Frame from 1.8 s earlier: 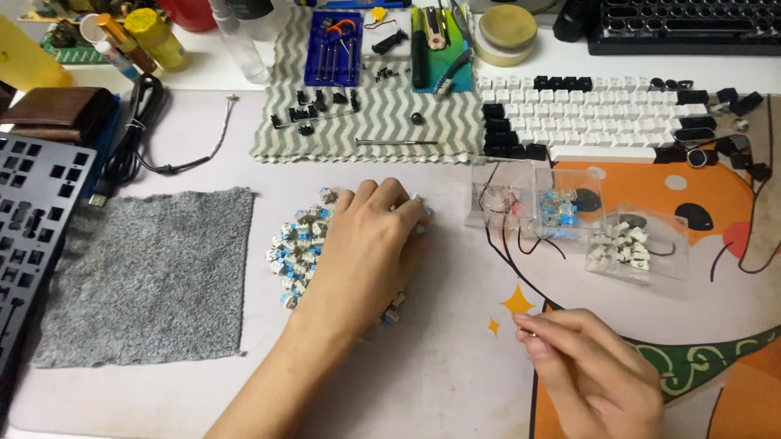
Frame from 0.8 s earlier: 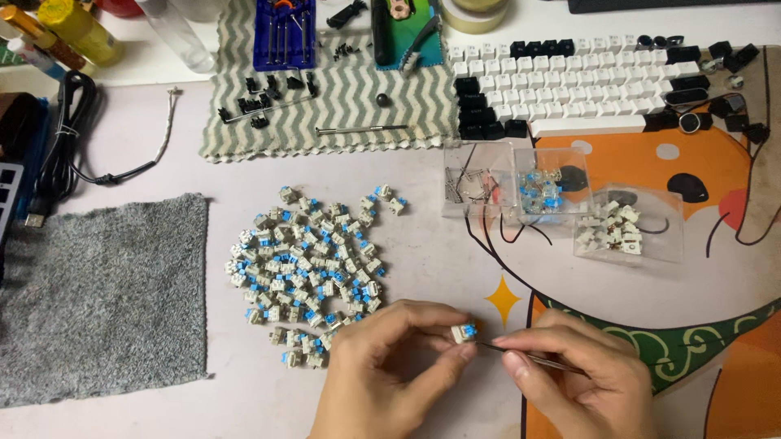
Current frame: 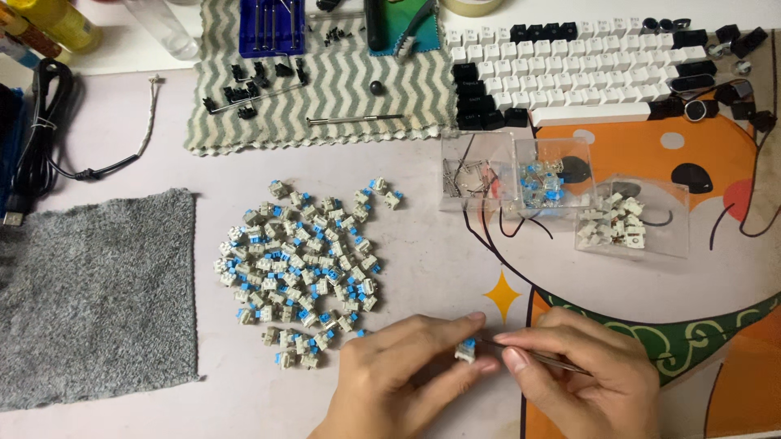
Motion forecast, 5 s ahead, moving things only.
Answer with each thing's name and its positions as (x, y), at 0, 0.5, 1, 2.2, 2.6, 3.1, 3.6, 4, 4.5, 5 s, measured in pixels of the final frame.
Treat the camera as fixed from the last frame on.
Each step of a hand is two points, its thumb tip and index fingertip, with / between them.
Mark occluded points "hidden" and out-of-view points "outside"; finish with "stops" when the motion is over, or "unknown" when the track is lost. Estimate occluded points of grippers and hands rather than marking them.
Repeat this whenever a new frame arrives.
thin metal screwdriver: (537, 356) (547, 357) (559, 366) (538, 378) (535, 375) (499, 360) (545, 360) (544, 367) (541, 376) (497, 355)
left hand: (487, 369)/(481, 321) (483, 358)/(483, 302) (478, 365)/(470, 332) (476, 356)/(484, 334) (484, 361)/(491, 334) (484, 366)/(493, 343) (494, 366)/(494, 339) (487, 358)/(492, 335) (486, 360)/(492, 341) (485, 363)/(491, 342)
right hand: (509, 349)/(499, 334) (519, 349)/(507, 336) (523, 358)/(515, 338) (499, 365)/(491, 347) (507, 364)/(502, 356) (514, 368)/(499, 381) (518, 353)/(508, 339) (509, 363)/(510, 352) (501, 361)/(514, 369) (501, 357)/(524, 385)

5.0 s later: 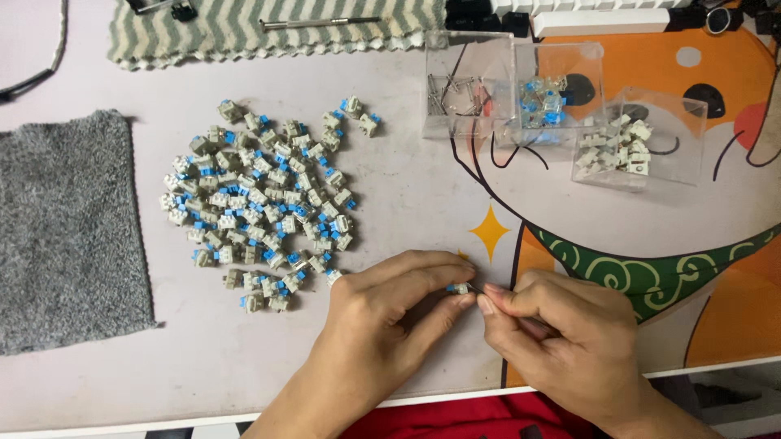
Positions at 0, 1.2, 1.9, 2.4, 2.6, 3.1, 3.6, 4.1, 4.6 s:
thin metal screwdriver: (481, 291) (482, 295) (483, 296) (506, 277) (516, 266) (540, 239) (683, 58) outside outside
white and blue keyboard switch: (459, 289) (463, 292) (470, 295) (464, 287) (481, 279) (485, 264) (555, 71) (780, 14) hidden
left hand: (468, 299)/(475, 277) (470, 301)/(476, 281) (470, 310)/(481, 285) (475, 307)/(478, 279) (484, 313)/(485, 279) (485, 294)/(491, 267) (464, 265)/(475, 236) (463, 265)/(476, 238) (528, 171)/(537, 162)
right hand: (485, 294)/(508, 320) (483, 301)/(516, 324) (491, 303)/(503, 326) (515, 289)/(505, 295) (510, 271)/(493, 258) (510, 259)/(490, 245) (574, 93)/(578, 88) outside outside/(776, 110)

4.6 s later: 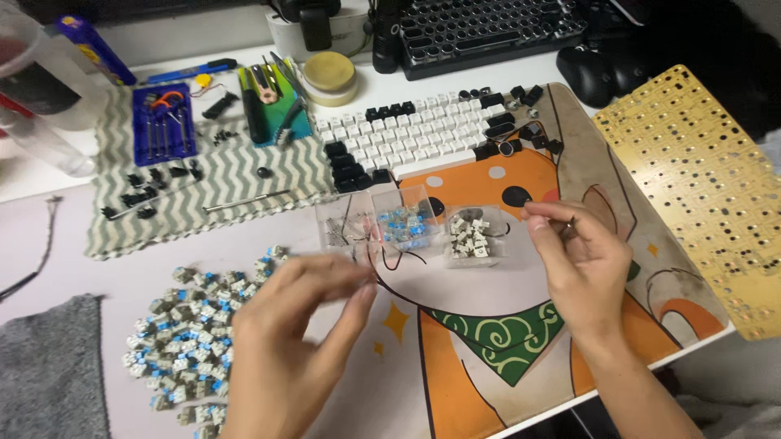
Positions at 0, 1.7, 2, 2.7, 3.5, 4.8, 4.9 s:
thin metal screwdriver: (569, 224) hidden hidden (420, 371) (421, 374) (425, 385) (426, 387)
white and blue keyboard switch: hidden (350, 356) (351, 368) (353, 372) (359, 379) stops
left hand: (366, 289)/(373, 281) (358, 375)/(353, 334) (365, 381)/(360, 364) (362, 393)/(358, 353) (370, 394)/(364, 372) (364, 384)/(369, 363) (365, 386)/(371, 364)

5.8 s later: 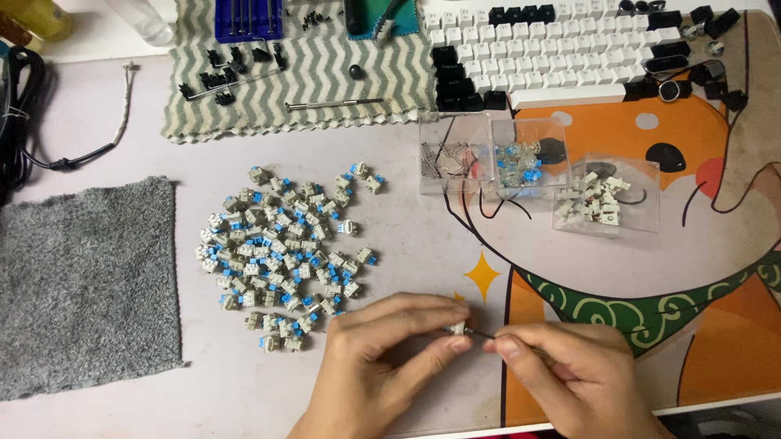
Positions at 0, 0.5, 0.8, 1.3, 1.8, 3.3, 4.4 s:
thin metal screwdriver: (494, 339) (524, 344) (524, 349) (532, 349) (518, 357) (513, 369) (480, 366)
white and blue keyboard switch: (456, 328) (452, 328) (460, 337) (459, 335) (456, 338) (457, 354) (429, 348)
left hand: (466, 344)/(471, 323) (466, 346)/(468, 305) (474, 352)/(473, 328) (471, 348)/(470, 328) (465, 347)/(469, 332) (471, 369)/(468, 344) (436, 360)/(438, 324)
right hand: (507, 343)/(490, 343) (499, 345)/(485, 328) (499, 348)/(484, 332) (502, 344)/(488, 330) (494, 350)/(487, 344) (490, 355)/(499, 364) (469, 358)/(463, 352)

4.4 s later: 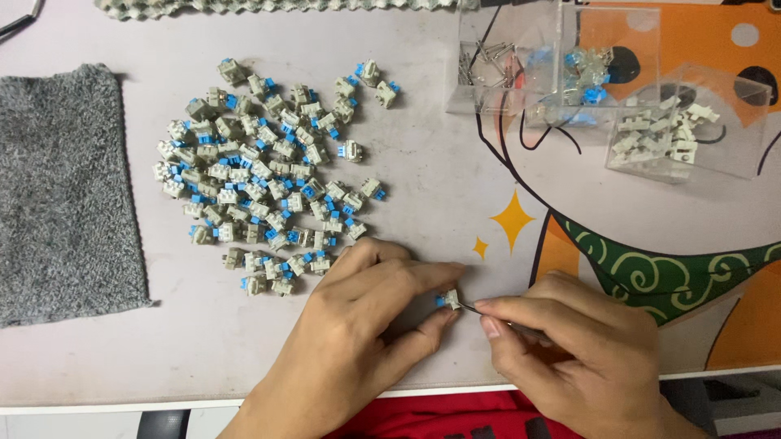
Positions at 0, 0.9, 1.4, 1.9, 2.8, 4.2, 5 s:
thin metal screwdriver: (503, 321) (494, 323) (483, 318) (480, 315) (490, 322) (512, 312) (527, 319)
white and blue keyboard switch: (448, 300) (445, 302) (450, 308) (448, 307) (452, 306) (474, 310) (474, 312)
left hand: (455, 314)/(461, 273) (449, 310)/(453, 298) (455, 314)/(466, 308) (451, 311)/(469, 304) (459, 317)/(467, 297) (467, 328)/(481, 297) (472, 337)/(485, 303)
right hand: (490, 311)/(484, 304) (488, 310)/(476, 312) (481, 312)/(477, 313) (475, 312)/(470, 311) (479, 309)/(473, 312) (491, 319)/(486, 295) (492, 325)/(511, 307)

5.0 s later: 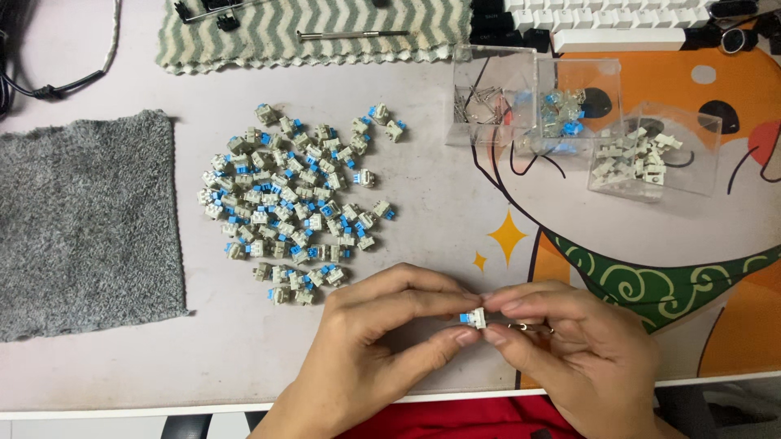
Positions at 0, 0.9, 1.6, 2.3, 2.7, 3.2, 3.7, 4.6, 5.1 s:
thin metal screwdriver: (522, 327) (512, 303) (523, 324) (514, 340) (524, 324) (503, 303) (531, 336) (518, 343) (493, 336)
white and blue keyboard switch: (473, 318) (455, 304) (482, 315) (478, 324) (480, 318) (455, 310) (461, 314) (459, 330) (471, 339)
left hand: (471, 336)/(481, 307) (454, 321)/(465, 289) (464, 335)/(480, 322) (452, 338)/(472, 330) (474, 351)/(476, 330) (457, 325)/(464, 288) (473, 335)/(472, 306) (468, 338)/(477, 324) (475, 353)/(490, 333)
right hand: (492, 334)/(507, 315) (517, 314)/(495, 284) (488, 329)/(493, 315) (482, 342)/(490, 332) (493, 330)/(494, 313) (515, 317)/(499, 287) (496, 330)/(488, 316) (487, 339)/(484, 336) (507, 339)/(534, 394)

